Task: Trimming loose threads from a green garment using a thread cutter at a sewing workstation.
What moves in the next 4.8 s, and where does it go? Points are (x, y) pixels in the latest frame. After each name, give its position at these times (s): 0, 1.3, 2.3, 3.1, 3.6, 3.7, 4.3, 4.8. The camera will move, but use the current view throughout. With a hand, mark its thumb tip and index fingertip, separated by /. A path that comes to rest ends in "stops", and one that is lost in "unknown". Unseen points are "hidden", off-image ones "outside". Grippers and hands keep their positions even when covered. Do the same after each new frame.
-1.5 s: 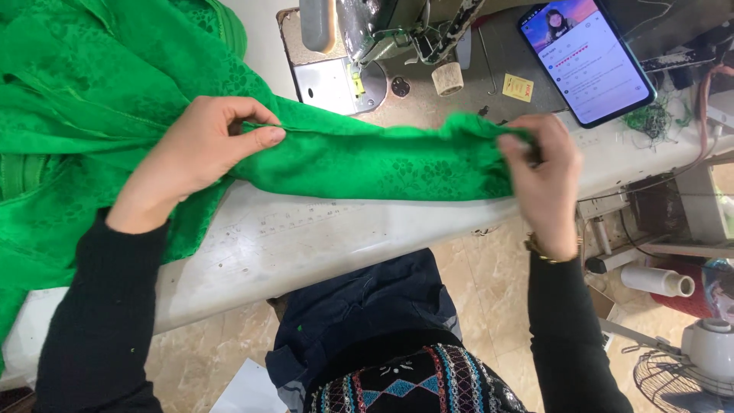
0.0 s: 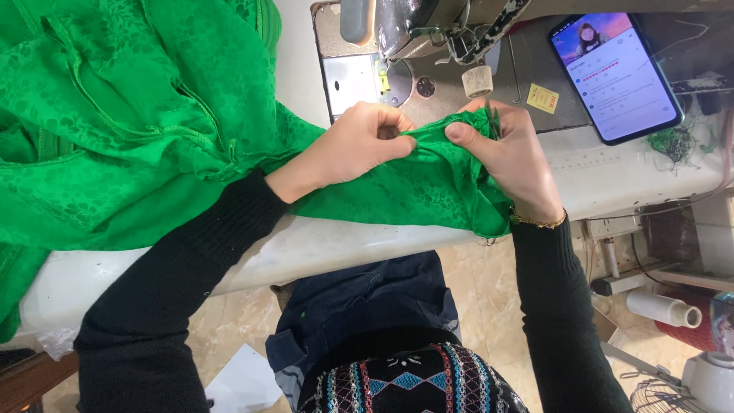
green patterned garment: (195, 128) (185, 128) (180, 132) (189, 133) stops
metal thread cutter: (493, 122) (534, 147) (451, 150) (487, 145) (451, 139) (454, 139) (453, 173) (469, 177)
left hand: (415, 149)/(412, 153) (409, 141)/(412, 178) (407, 138)/(386, 169) (406, 126)/(397, 143) (403, 137)/(399, 150) (403, 136)/(400, 150) (393, 135)/(413, 90) (421, 161)/(416, 155)
right hand: (442, 128)/(454, 132) (480, 127)/(488, 120) (411, 122)/(418, 124) (461, 150)/(487, 130) (433, 137)/(454, 134) (439, 133)/(457, 132) (422, 171)/(429, 136) (428, 160)/(439, 152)

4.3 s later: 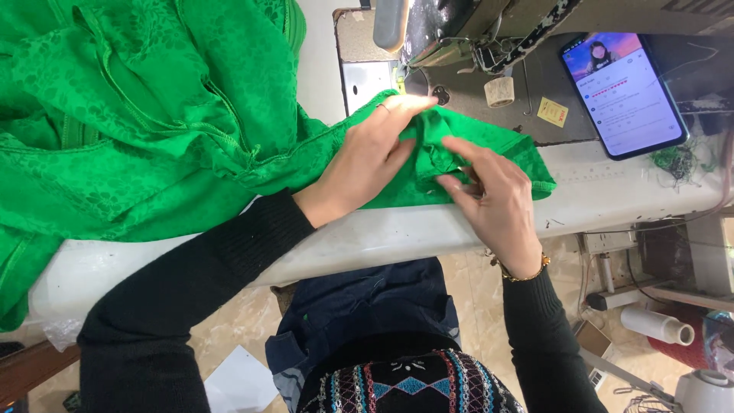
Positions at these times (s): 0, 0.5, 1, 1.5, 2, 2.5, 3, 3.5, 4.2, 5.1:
metal thread cutter: (468, 179) (484, 184) (494, 139) (443, 157) (467, 145) (490, 149) (467, 154) (449, 149) (496, 151) (475, 183)
left hand: (410, 140)/(433, 96) (439, 165)/(434, 159) (410, 136)/(414, 151) (409, 126)/(415, 151) (408, 128)/(401, 163) (420, 134)/(420, 148) (417, 134)/(422, 143) (418, 139)/(422, 142) (377, 121)/(386, 120) (406, 148)/(403, 154)
right hand: (437, 176)/(446, 142) (444, 165)/(455, 158) (472, 131)/(494, 121) (438, 158)/(429, 132) (445, 130)/(453, 132) (470, 128)/(480, 135) (442, 160)/(466, 139) (432, 152)/(449, 142) (459, 137)/(470, 143) (438, 158)/(442, 158)

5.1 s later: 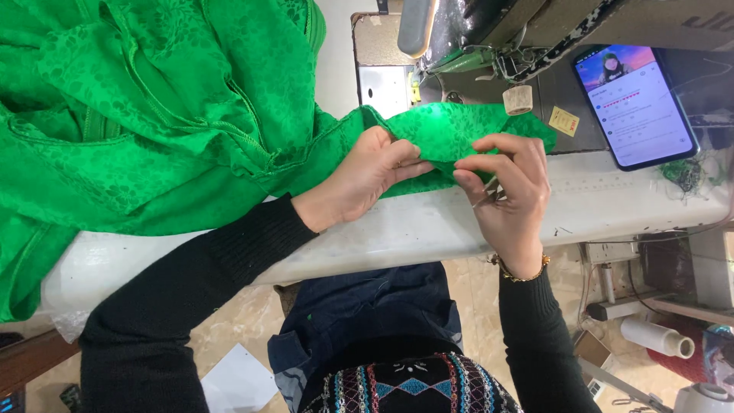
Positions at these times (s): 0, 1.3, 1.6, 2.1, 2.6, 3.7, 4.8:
metal thread cutter: (492, 189) (501, 176) (506, 171) (471, 169) (490, 170) (489, 160) (454, 168)
left hand: (421, 153)/(418, 158) (417, 168)/(424, 159) (427, 163)/(434, 154) (431, 165)/(439, 153) (422, 158)/(427, 143) (428, 146)/(410, 120) (424, 154)/(415, 129)
right hand: (456, 164)/(460, 164) (484, 145)/(488, 154) (477, 164)/(514, 147) (446, 173)/(472, 160) (444, 183)/(483, 147) (482, 167)/(482, 141) (446, 167)/(442, 135)

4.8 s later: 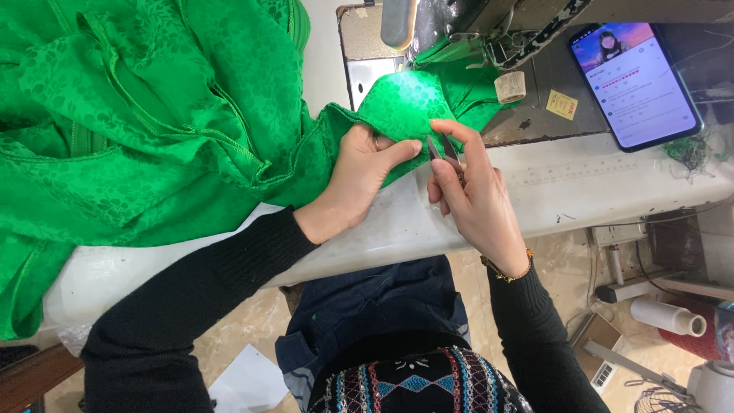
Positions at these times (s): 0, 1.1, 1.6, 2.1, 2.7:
left hand: (417, 147)/(407, 122) (424, 143)/(420, 122) (421, 142)/(414, 124) (423, 142)/(417, 119) (427, 144)/(422, 118)

